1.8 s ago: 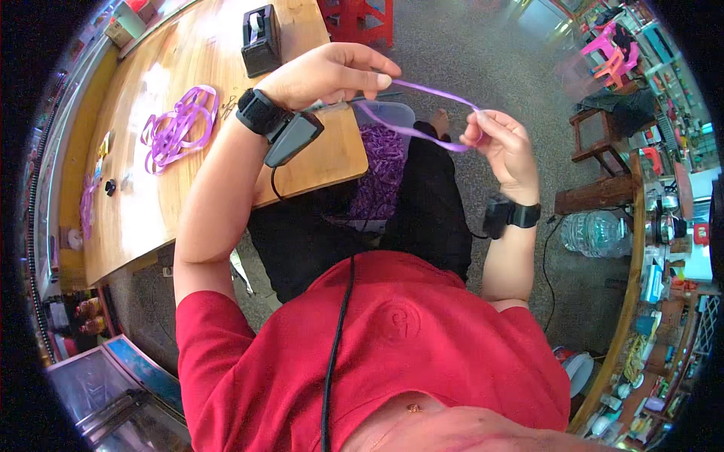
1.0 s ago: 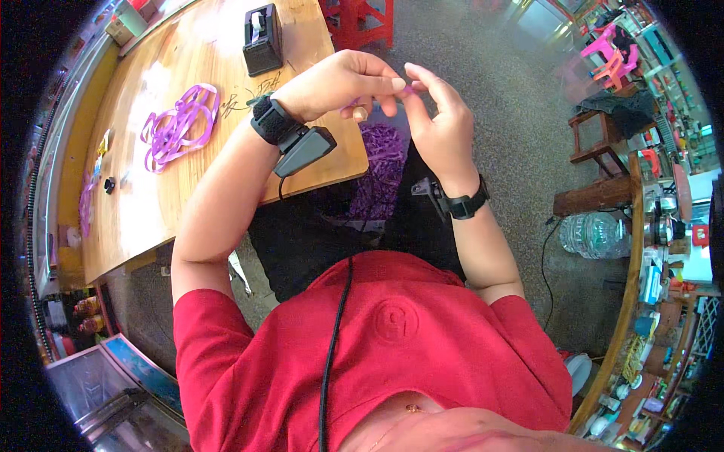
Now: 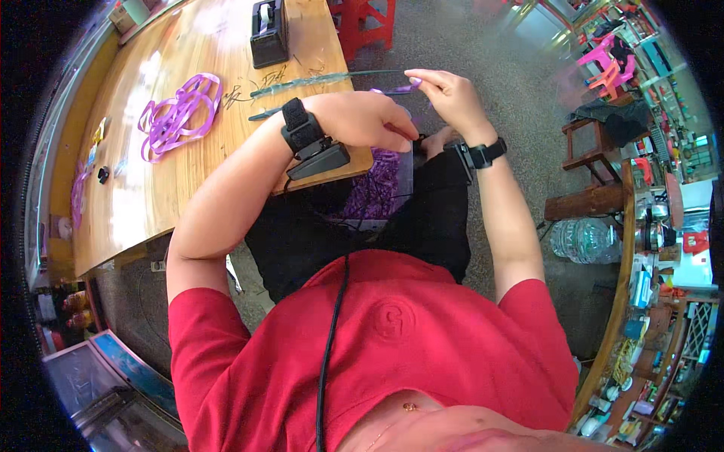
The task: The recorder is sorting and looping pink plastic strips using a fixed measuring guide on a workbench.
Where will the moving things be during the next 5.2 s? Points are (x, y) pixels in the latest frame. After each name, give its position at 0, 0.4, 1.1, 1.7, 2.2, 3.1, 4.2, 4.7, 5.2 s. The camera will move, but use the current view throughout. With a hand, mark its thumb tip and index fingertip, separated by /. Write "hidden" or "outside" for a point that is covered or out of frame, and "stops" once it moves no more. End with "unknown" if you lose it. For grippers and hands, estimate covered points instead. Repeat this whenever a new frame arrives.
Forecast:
pink-purple ribbon loop: (403, 88) (416, 101) (392, 82) (371, 95) (373, 128) (381, 153) stops
left hand: (406, 148)/(413, 138) (366, 96)/(368, 86) (371, 80)/(368, 78) (355, 83)/(370, 67) (357, 82)/(371, 69) (389, 192)/(390, 188) (381, 213)/(381, 216) (387, 227)/(387, 231) (392, 231)/(392, 237)
right hand: (419, 82)/(412, 72) (430, 65)/(421, 57) (395, 74)/(382, 66) (362, 112)/(353, 108) (379, 188)/(372, 191) (389, 232)/(383, 241) (379, 171)/(376, 170) (376, 153)/(372, 154) (379, 149)/(375, 153)

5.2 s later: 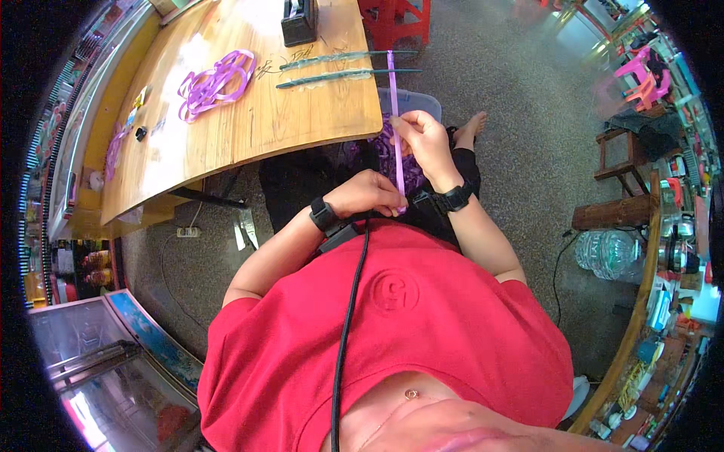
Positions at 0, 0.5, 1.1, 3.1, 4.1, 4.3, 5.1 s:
pink-purple ribbon loop: (396, 130) (399, 131) (403, 129) (392, 72) (401, 95) (401, 64) (392, 63)
left hand: (403, 201)/(403, 208) (406, 217)/(402, 216) (405, 226)/(414, 216) (384, 55)/(383, 52) (384, 55)/(383, 55) (382, 54)/(381, 52) (384, 49)/(385, 45)
right hand: (395, 122)/(393, 126) (394, 139)/(393, 147) (399, 138)/(397, 144) (388, 104)/(387, 97) (415, 143)/(411, 130) (417, 78)/(410, 54) (390, 45)/(383, 41)

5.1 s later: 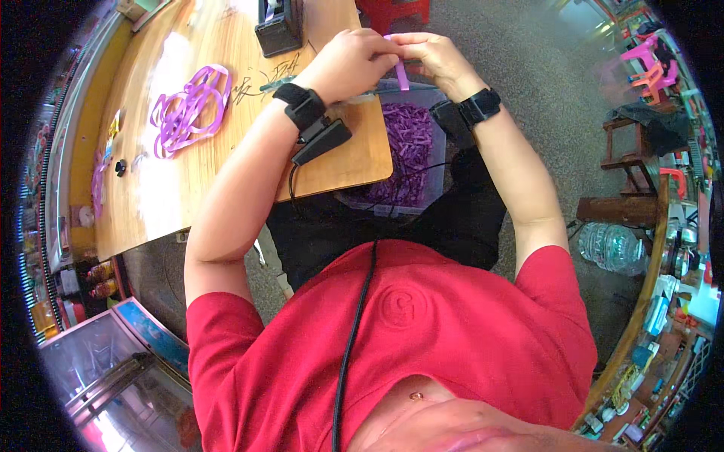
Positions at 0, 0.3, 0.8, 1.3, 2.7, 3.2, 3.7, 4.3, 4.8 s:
pink-purple ribbon loop: (400, 70) (402, 75) (400, 80) (399, 75) hidden (401, 73) (403, 78) (403, 80) (406, 89)
small piece of clear tape: hidden hidden hidden hidden (290, 35) (381, 41) (403, 71) (402, 72) hidden
left hand: (391, 56)/(391, 50) (390, 60)/(392, 59) (390, 56)/(389, 54) (402, 83)/(394, 101) (415, 88)/(415, 114) (408, 98)/(412, 103) (403, 96)/(407, 104) stops
right hand: (397, 47)/(388, 40) (410, 73)/(397, 62) (407, 103)/(398, 103) (411, 97)/(402, 101) (290, 33)/(299, 40) (380, 38)/(387, 45) (407, 70)/(417, 68) (413, 72)/(426, 65) (405, 73)/(404, 77)

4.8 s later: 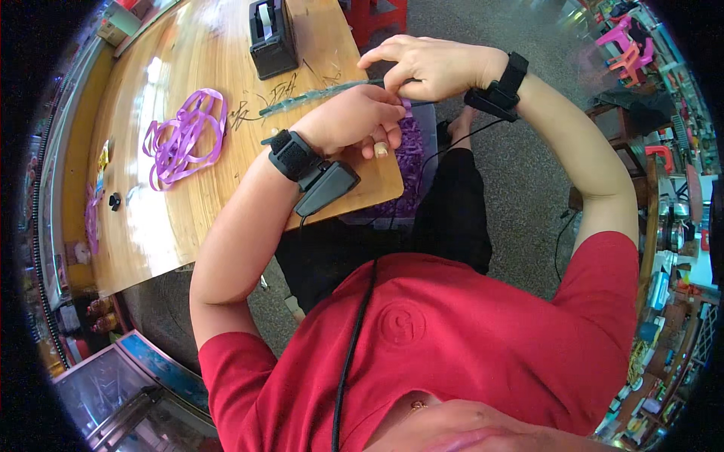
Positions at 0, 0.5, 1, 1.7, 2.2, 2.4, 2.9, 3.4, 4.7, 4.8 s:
pink-purple ribbon loop: hidden hidden hidden hidden hidden hidden hidden hidden (171, 89) (133, 94)
left hand: (402, 112)/(407, 120) (405, 112)/(404, 114) (403, 112)/(404, 112) (400, 110)/(403, 119) (390, 88)/(377, 104) (390, 86)/(379, 98) (409, 63)/(396, 80) (385, 70)/(382, 83) (165, 23)/(173, 4) (116, 26)/(124, 4)
right hand: (402, 89)/(401, 93) (433, 76)/(410, 81) (404, 95)/(381, 96) (412, 83)/(384, 91) (402, 92)/(394, 100) (402, 94)/(398, 102) (411, 100)/(397, 101) (398, 88)/(382, 94) (418, 139)/(418, 135) (424, 126)/(422, 121)

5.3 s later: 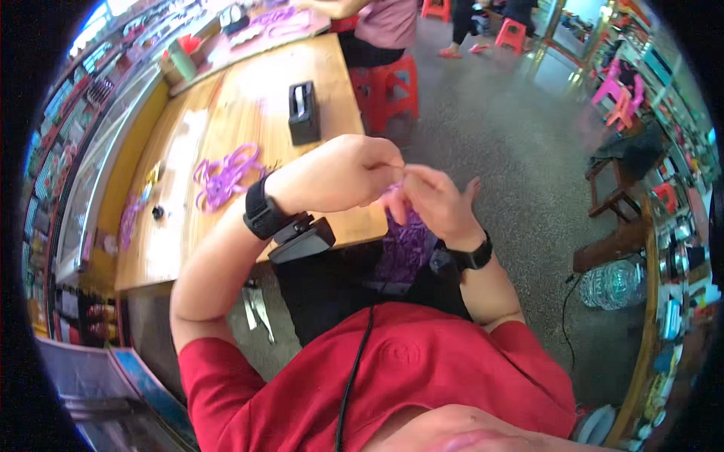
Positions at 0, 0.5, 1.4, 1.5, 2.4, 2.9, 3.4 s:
pink-purple ribbon loop: (396, 186) (451, 254) (443, 196) (427, 196) (431, 198) (415, 195) (424, 194)
left hand: (392, 173)/(393, 177) (448, 177)/(456, 172) (421, 164)/(415, 175) (428, 169)/(424, 179) (429, 179)/(431, 183) (427, 181)/(426, 183) (405, 151)/(407, 152)
right hand: (413, 178)/(395, 176) (452, 209)/(448, 217) (458, 158)/(445, 147) (450, 163)/(436, 151) (443, 179)/(442, 161) (436, 178)/(434, 165) (433, 160)/(426, 153)

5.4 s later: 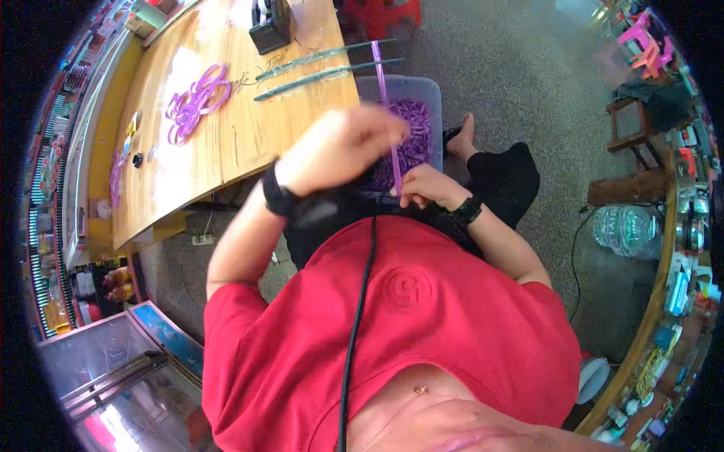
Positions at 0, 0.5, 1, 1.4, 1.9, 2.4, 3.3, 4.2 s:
pink-purple ribbon loop: (388, 118) (392, 121) (382, 94) (422, 85) (381, 154) (382, 186) (361, 153) (352, 123)
left hand: (391, 134)/(397, 122) (397, 168)/(400, 165) (398, 160)/(396, 157) (380, 145)/(375, 112) (378, 171)/(376, 164) (374, 155)/(379, 162) (348, 110)/(374, 118) (307, 95)/(330, 93)
right hand: (398, 193)/(404, 200) (404, 201)/(405, 208) (381, 80)/(380, 76) (420, 101)/(418, 109) (406, 150)/(401, 139) (389, 141)/(387, 152) (380, 123)/(362, 130) (374, 139)/(364, 144)

